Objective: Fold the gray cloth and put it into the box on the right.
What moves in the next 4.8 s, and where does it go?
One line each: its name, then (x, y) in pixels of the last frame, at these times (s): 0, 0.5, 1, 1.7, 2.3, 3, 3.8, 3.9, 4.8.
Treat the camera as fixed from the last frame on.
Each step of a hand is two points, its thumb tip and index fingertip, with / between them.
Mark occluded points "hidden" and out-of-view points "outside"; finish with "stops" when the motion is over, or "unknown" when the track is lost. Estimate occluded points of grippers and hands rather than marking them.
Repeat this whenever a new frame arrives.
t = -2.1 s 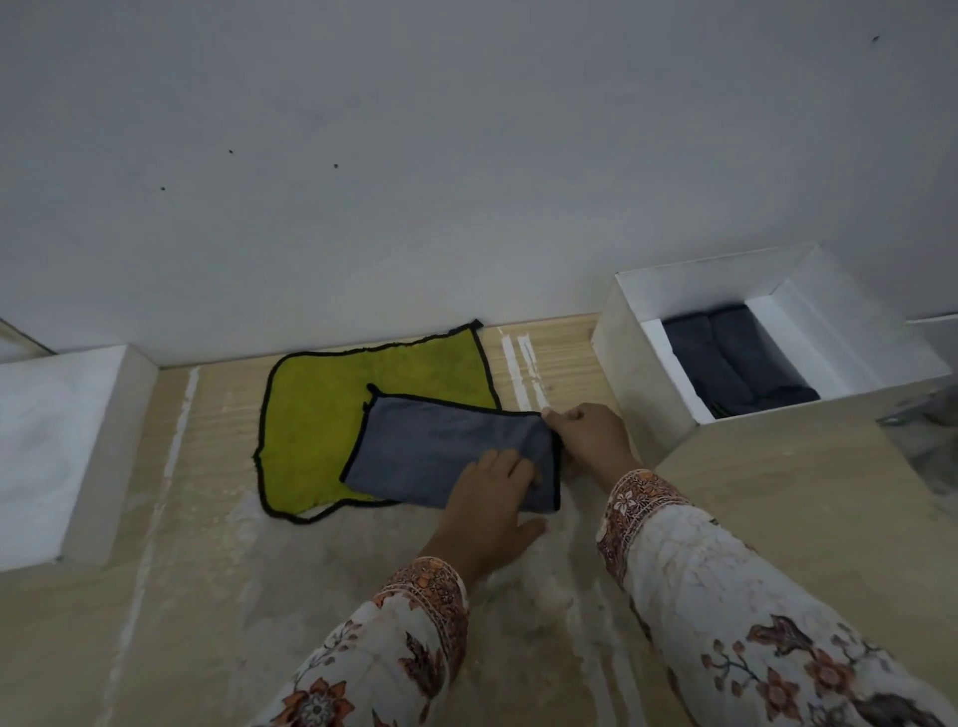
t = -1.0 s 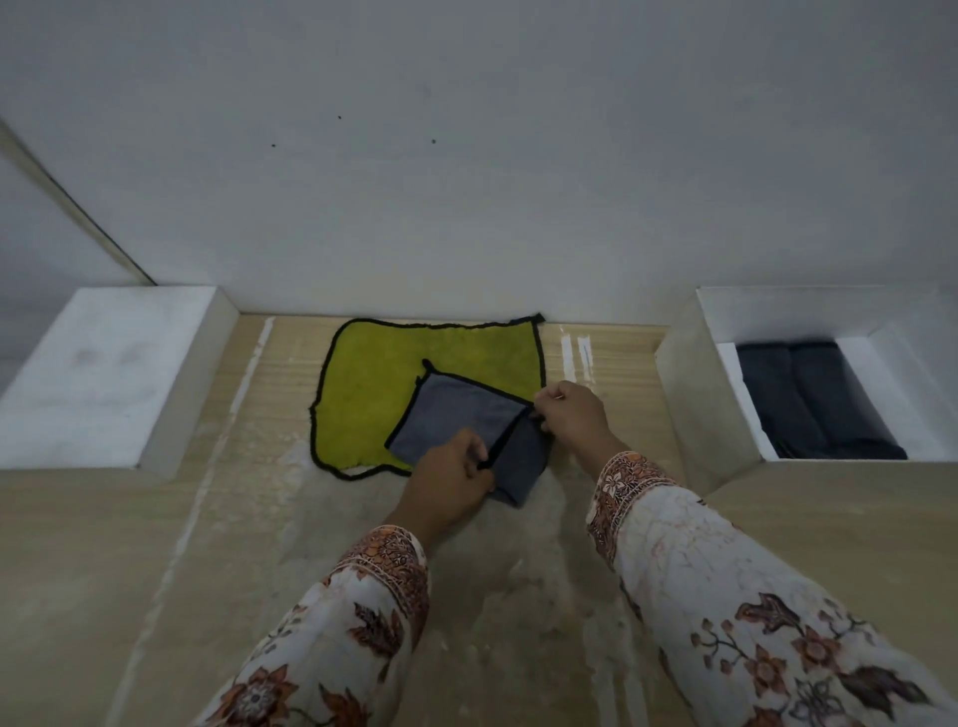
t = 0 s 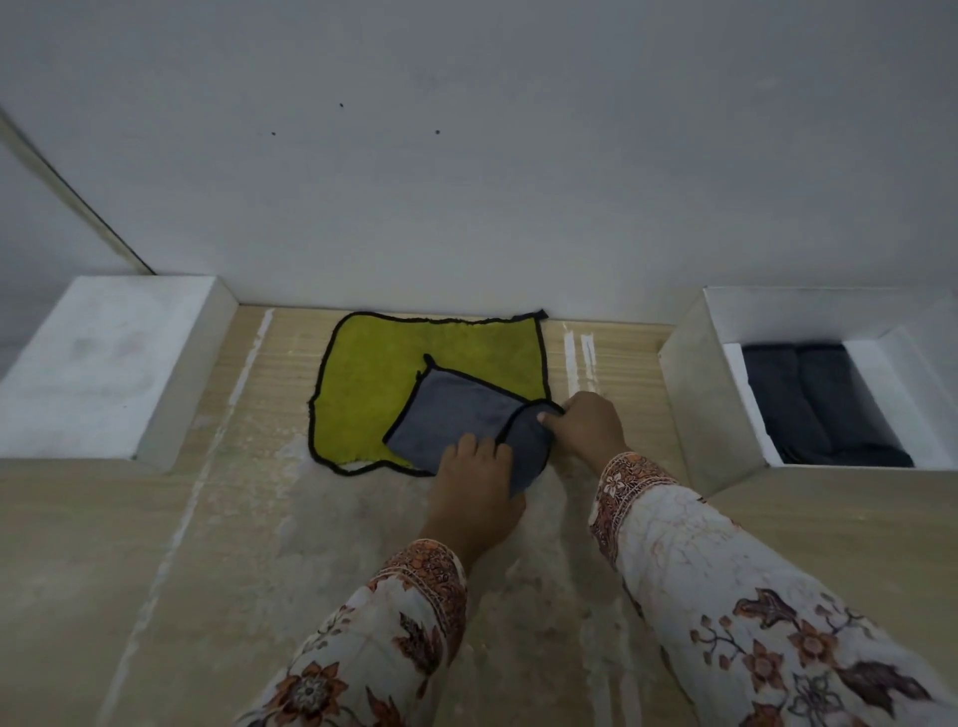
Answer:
gray cloth with black trim: (472, 426) (456, 418) (450, 416) (449, 412) (419, 404) (439, 392) (690, 304) (747, 293) (716, 392)
left hand: (518, 482)/(500, 468) (460, 448)/(452, 430) (429, 445)/(430, 427) (450, 441)/(446, 420) (391, 408)/(391, 411) (452, 405)/(421, 381) (632, 283)/(634, 306) (671, 279)/(673, 297) (721, 313)/(705, 305)
right hand: (541, 413)/(566, 419) (499, 376)/(528, 379) (487, 395)/(471, 387) (487, 386)/(504, 380) (441, 379)/(430, 361) (455, 376)/(463, 390) (709, 274)/(682, 275) (769, 265)/(744, 265) (728, 369)/(744, 377)

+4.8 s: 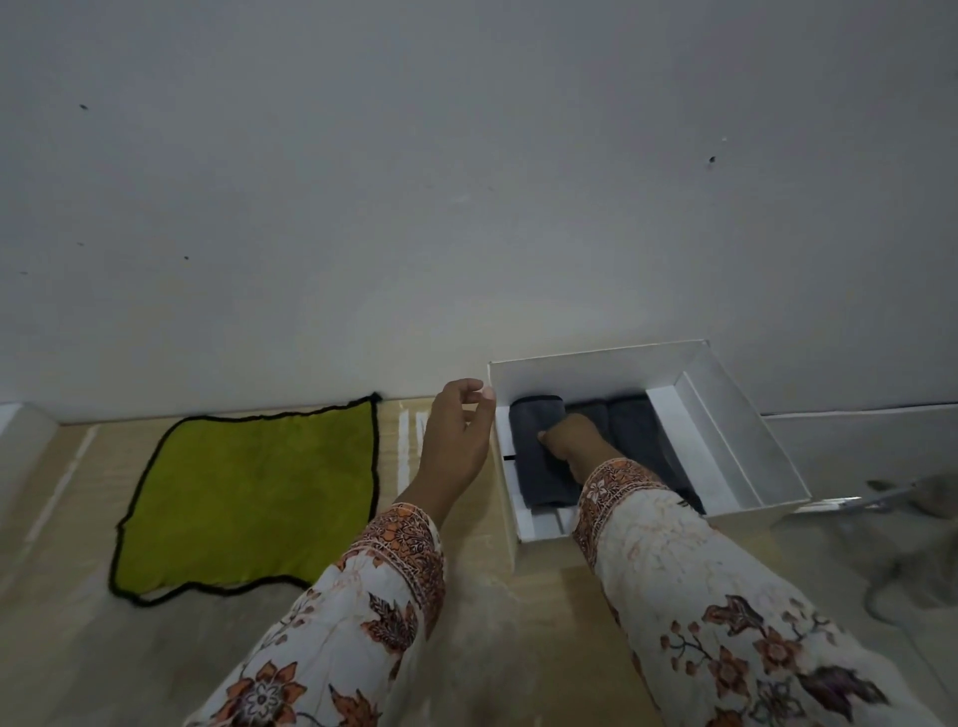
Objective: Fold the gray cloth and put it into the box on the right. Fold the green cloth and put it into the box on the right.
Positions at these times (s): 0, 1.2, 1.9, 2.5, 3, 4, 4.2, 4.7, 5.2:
gray cloth with black trim: (542, 453) (539, 450) (554, 420) stops
green cloth with dark gray back: (251, 499) (251, 499) (251, 499) (251, 499) (265, 515) (219, 449) (223, 448) (199, 401) (218, 395)
left hand: (487, 390)/(482, 382) (458, 410)/(454, 405) (270, 484)/(278, 476) (206, 562)/(221, 547) (189, 566)/(203, 549) (60, 404)/(73, 397) outside/(7, 350) outside outside
right hand: (539, 432)/(562, 435) (534, 441)/(541, 437) (352, 457)/(353, 456) (340, 545)/(335, 546) (312, 526)/(313, 510) (134, 420)/(193, 396) (186, 414)/(190, 404) (124, 304)/(174, 325) (204, 271)/(201, 278)

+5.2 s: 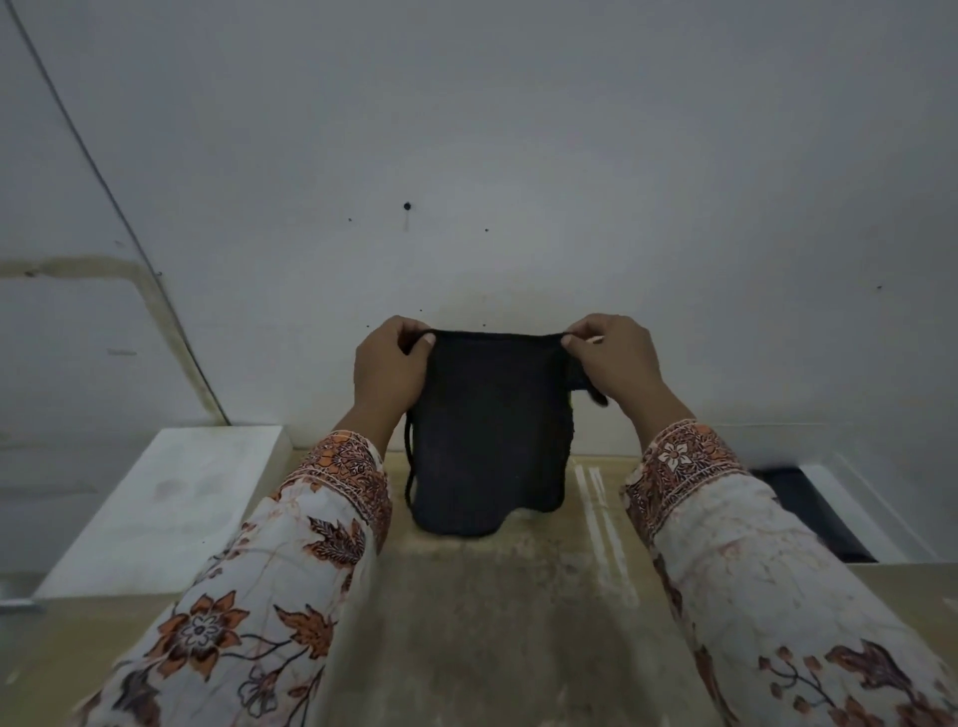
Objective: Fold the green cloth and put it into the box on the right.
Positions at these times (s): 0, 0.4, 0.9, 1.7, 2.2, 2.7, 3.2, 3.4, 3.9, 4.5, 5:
green cloth with dark gray back: (491, 427) (503, 447) (500, 586) (502, 557) (500, 559) (505, 555) (492, 558) (485, 557) (496, 546) (492, 569) (495, 559)
left hand: (426, 334)/(427, 329) (432, 417)/(434, 425) (439, 600)/(430, 599) (441, 494)/(440, 495) (458, 507)/(446, 497) (453, 505)/(444, 506) (436, 527)/(427, 538) (428, 537)/(422, 541) (420, 530)/(420, 519) (403, 606)/(422, 585) (422, 632)/(421, 599)
right hand: (565, 334)/(562, 338) (559, 404)/(565, 424) (553, 602)/(564, 601) (562, 490)/(554, 487) (548, 500)/(556, 487) (559, 537)/(585, 543) (556, 509)/(564, 506) (520, 516)/(529, 500) (449, 606)/(447, 600) (474, 679)/(483, 643) (484, 627)/(499, 622)

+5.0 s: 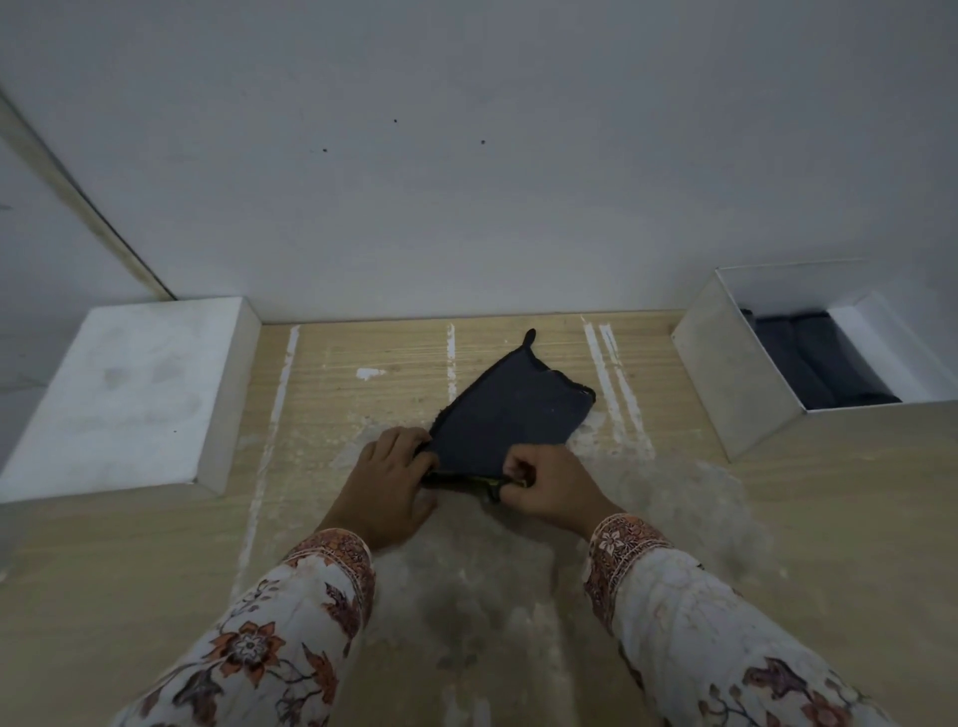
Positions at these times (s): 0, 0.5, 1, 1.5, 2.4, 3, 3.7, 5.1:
green cloth with dark gray back: (506, 424) (511, 424) (521, 424) (516, 421) (520, 431) (524, 427) (522, 430) (565, 437)
left hand: (436, 499)/(431, 468) (452, 441)/(447, 439) (470, 423)/(464, 405) (459, 469)/(459, 443) (463, 422)/(453, 404) (482, 462)/(482, 431) (482, 405)/(469, 392) (535, 407)/(522, 373)
right hand: (503, 490)/(519, 485) (529, 467)/(537, 467) (541, 477)/(556, 461) (509, 492)/(522, 475) (566, 440)/(575, 437) (544, 483)/(557, 454) (574, 427)/(572, 431) (555, 407)/(553, 427)

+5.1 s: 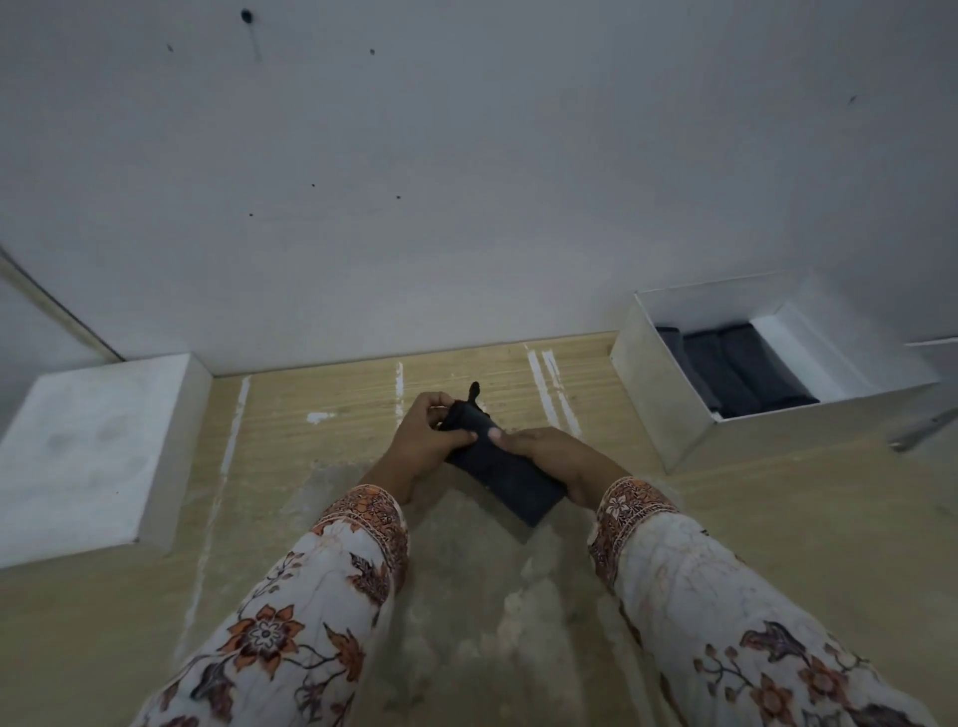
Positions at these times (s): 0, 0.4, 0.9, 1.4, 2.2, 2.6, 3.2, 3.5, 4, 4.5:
green cloth with dark gray back: (501, 465) (596, 382) (794, 316) (815, 345) (808, 343) stops
left hand: (472, 438)/(456, 406) (539, 310)/(535, 313) (708, 277)/(701, 271) (750, 330)/(741, 322) (742, 358)/(735, 344) (757, 380)/(740, 362) (734, 405)/(723, 362) (734, 401)/(719, 360) (735, 394)/(720, 366) (727, 396)/(709, 389)
right hand: (485, 437)/(491, 456) (590, 358)/(583, 350) (789, 300)/(785, 283) (814, 326)/(803, 317) (798, 327)/(781, 320) (784, 359)/(790, 335) (774, 338)/(763, 327) (787, 325)/(773, 323) (811, 342)/(800, 344) (815, 371)/(811, 375)

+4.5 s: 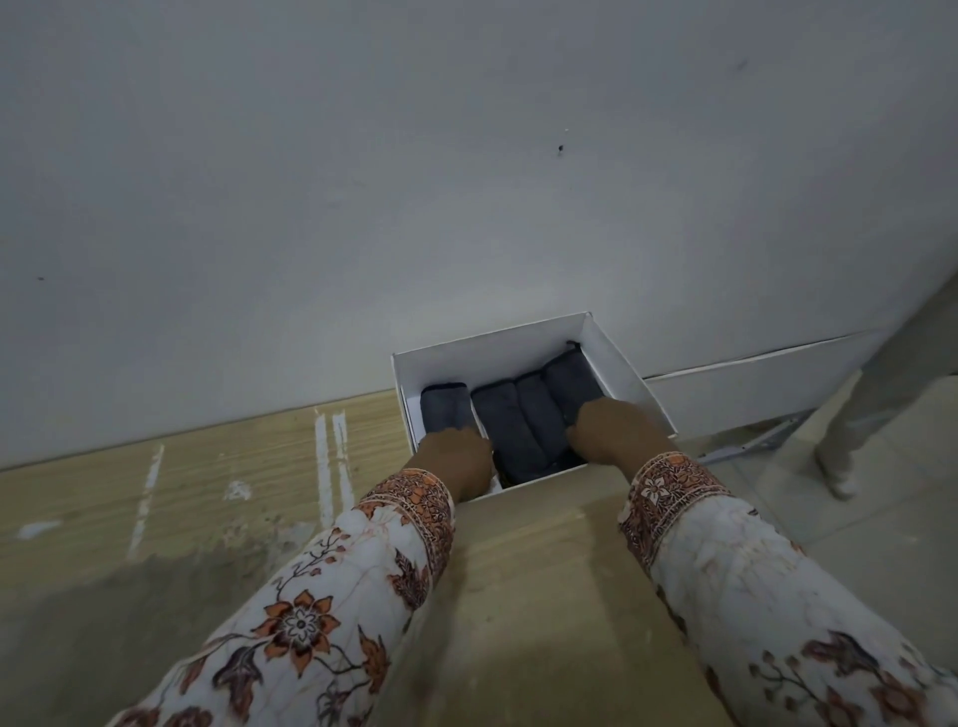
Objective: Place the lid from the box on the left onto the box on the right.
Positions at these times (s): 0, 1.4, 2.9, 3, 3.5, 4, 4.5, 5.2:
white box lid: hidden outside outside outside outside outside outside (349, 370)
left hand: (487, 463)/(480, 452) outside outside outside outside outside outside (281, 384)/(226, 367)
right hand: (577, 426)/(584, 427) outside outside outside outside outside (21, 465)/(117, 421) (509, 338)/(529, 324)

